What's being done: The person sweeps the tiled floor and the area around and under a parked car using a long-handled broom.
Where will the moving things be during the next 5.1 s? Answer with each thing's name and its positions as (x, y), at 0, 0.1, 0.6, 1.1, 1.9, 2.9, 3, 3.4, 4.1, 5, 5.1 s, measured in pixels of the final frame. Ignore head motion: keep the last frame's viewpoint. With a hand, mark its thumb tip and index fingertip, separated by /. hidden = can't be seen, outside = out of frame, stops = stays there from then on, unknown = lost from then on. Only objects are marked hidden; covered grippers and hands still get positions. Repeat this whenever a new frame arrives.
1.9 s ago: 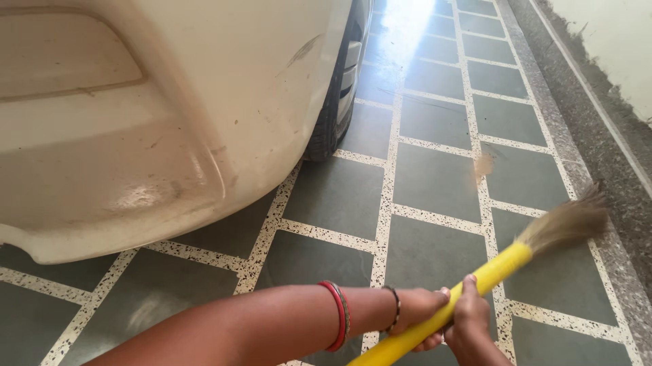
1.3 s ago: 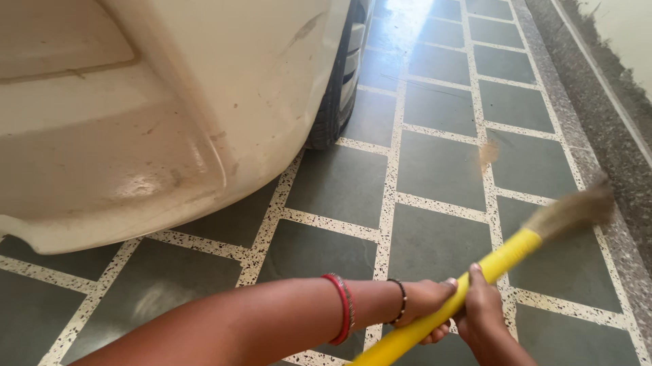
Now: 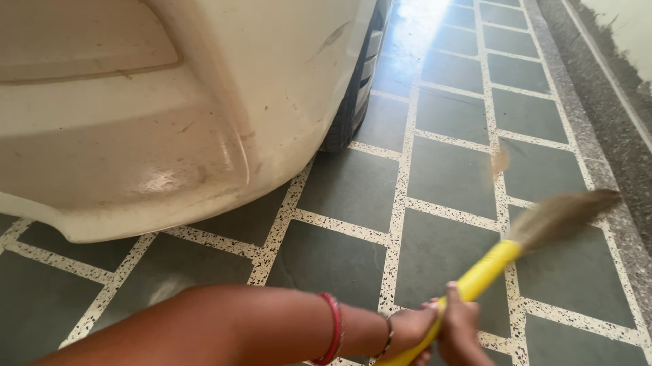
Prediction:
grass broom with yellow handle: (489, 267) (462, 255) (482, 237) (430, 208) (418, 199) (473, 215) (503, 245) (468, 233) (478, 267) (462, 234) (456, 223)
left hand: (435, 300)/(432, 336) (412, 291)/(409, 331) (433, 262)/(432, 303) (392, 238)/(394, 276) (381, 232)/(386, 269) (442, 250)/(445, 292) (457, 270)/(453, 311) (432, 263)/(433, 303) (433, 298)/(426, 339) (426, 273)/(425, 314) (427, 266)/(429, 308)
right hand: (453, 281)/(445, 294) (428, 274)/(423, 288) (453, 251)/(449, 261) (400, 225)/(400, 238) (386, 226)/(389, 233) (443, 241)/(444, 247) (460, 262)/(460, 271) (433, 256)/(433, 263) (436, 287)/(434, 296) (427, 261)/(426, 268) (426, 252)/(428, 259)

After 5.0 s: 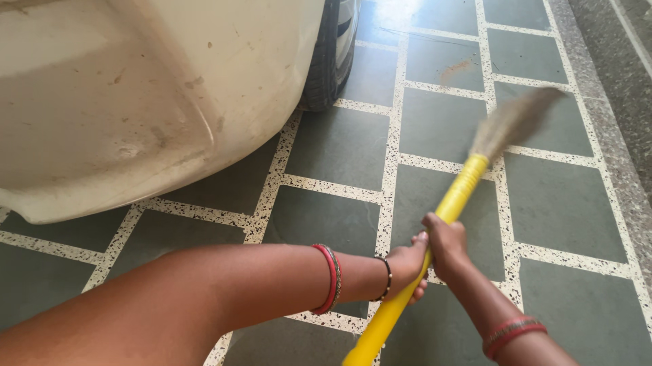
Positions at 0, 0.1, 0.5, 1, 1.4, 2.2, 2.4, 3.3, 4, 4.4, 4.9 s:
grass broom with yellow handle: (461, 188) (456, 178) (491, 233) (456, 184) (476, 221) (415, 206) (422, 211) (416, 185) (470, 152) (410, 162) (496, 151)
left hand: (425, 232)/(426, 273) (426, 225)/(429, 267) (438, 260)/(426, 298) (420, 232)/(425, 278) (427, 263)/(427, 310) (418, 224)/(417, 249) (423, 229)/(423, 255) (435, 229)/(435, 261) (434, 202)/(434, 232) (425, 208)/(430, 239) (458, 205)/(455, 240)
right hand: (426, 220)/(425, 226) (425, 211)/(427, 217) (438, 250)/(436, 261) (418, 223)/(420, 228) (429, 254)/(429, 260) (450, 270)/(464, 264) (452, 277)/(469, 259) (451, 243)/(468, 235) (470, 204)/(479, 209) (440, 209)/(443, 211) (495, 191)/(493, 206)

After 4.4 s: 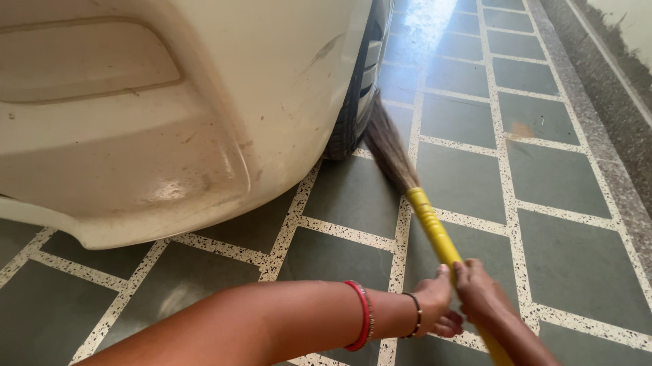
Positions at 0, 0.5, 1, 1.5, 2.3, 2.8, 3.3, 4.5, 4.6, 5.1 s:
grass broom with yellow handle: (428, 217) (512, 211) (447, 223) (529, 245) (515, 229) (463, 224) (506, 271) (484, 230) (502, 233) (495, 247)
left hand: (443, 264)/(448, 295) (476, 263)/(475, 298) (473, 296)/(476, 326) (494, 334)/(483, 342) (476, 296)/(471, 323) (443, 271)/(443, 308) (469, 307)/(462, 333) (471, 292)/(479, 325) (486, 298)/(491, 329) (467, 298)/(472, 328)
right hand: (458, 265)/(461, 267) (513, 251)/(512, 266) (463, 273)/(470, 274) (512, 284)/(490, 292) (483, 256)/(474, 267) (433, 258)/(433, 262) (460, 296)/(459, 298) (459, 272)/(464, 276) (475, 276)/(478, 282) (460, 285)/(462, 287)

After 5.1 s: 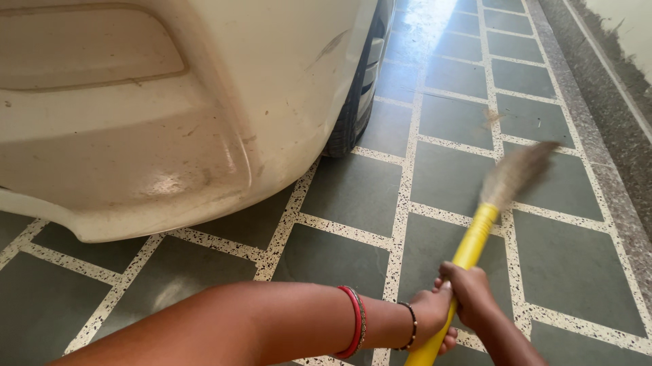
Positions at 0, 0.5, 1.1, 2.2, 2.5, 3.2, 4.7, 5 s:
grass broom with yellow handle: (476, 235) (518, 275) (480, 228) (493, 230) (484, 225) (539, 245) (511, 219) (526, 229)
left hand: (447, 283)/(451, 312) (476, 308)/(473, 331) (457, 290)/(462, 322) (451, 271)/(458, 315) (457, 263)/(466, 304) (504, 284)/(530, 330) (498, 275)/(527, 313) (501, 276)/(518, 308)
right hand: (441, 270)/(443, 273) (472, 290)/(472, 297) (452, 272)/(455, 275) (454, 262)/(460, 264) (460, 256)/(459, 257) (508, 277)/(521, 281) (498, 264)/(505, 266) (496, 266)/(500, 277)

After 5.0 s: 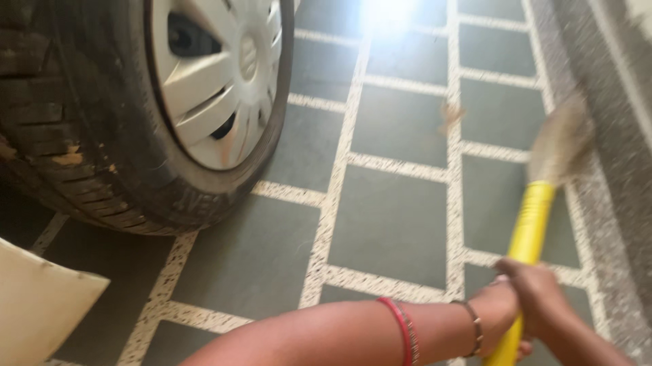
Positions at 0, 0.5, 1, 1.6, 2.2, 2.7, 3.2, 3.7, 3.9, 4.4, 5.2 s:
grass broom with yellow handle: (533, 217) (441, 164) (507, 188) (509, 209) (498, 241) (415, 216) (414, 239) (423, 191) (406, 276) (366, 204) (501, 184)
left hand: (502, 272)/(518, 306) (427, 219)/(448, 250) (488, 223)/(490, 253) (511, 241)/(506, 264) (479, 258)/(475, 271) (404, 263)/(389, 260) (401, 272)/(377, 270) (396, 228)/(379, 214) (371, 305)/(350, 294) (348, 237)/(326, 229) (486, 230)/(480, 243)
right hand: (495, 261)/(500, 270) (422, 208)/(427, 207) (496, 229)/(494, 236) (501, 248)/(493, 261) (455, 256)/(448, 262) (360, 279)/(373, 262) (369, 309)/(362, 303) (404, 266)/(409, 251) (400, 307)/(396, 299) (358, 314)/(350, 300) (512, 243)/(524, 236)

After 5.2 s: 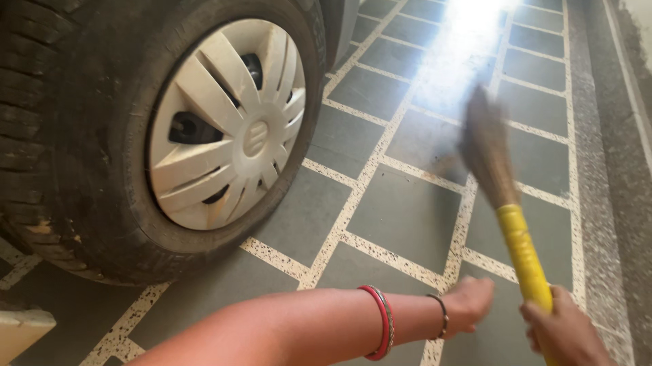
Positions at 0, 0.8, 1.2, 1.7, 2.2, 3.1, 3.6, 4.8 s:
grass broom with yellow handle: (519, 239) (451, 275) (432, 234) (442, 249) (415, 305) (400, 271) (447, 262) (464, 230)
left hand: (492, 284)/(484, 296) (440, 275)/(440, 292) (426, 261)/(430, 295) (415, 263)/(423, 292) (418, 318)/(420, 338) (414, 322)/(415, 333) (411, 310)/(414, 321) (412, 278)/(418, 304)
right hand: (519, 304)/(533, 299) (479, 327)/(488, 310) (449, 284)/(469, 269) (455, 288)/(476, 278) (449, 365)/(469, 344) (424, 320)/(441, 300) (457, 303)/(475, 300) (462, 269)/(482, 255)

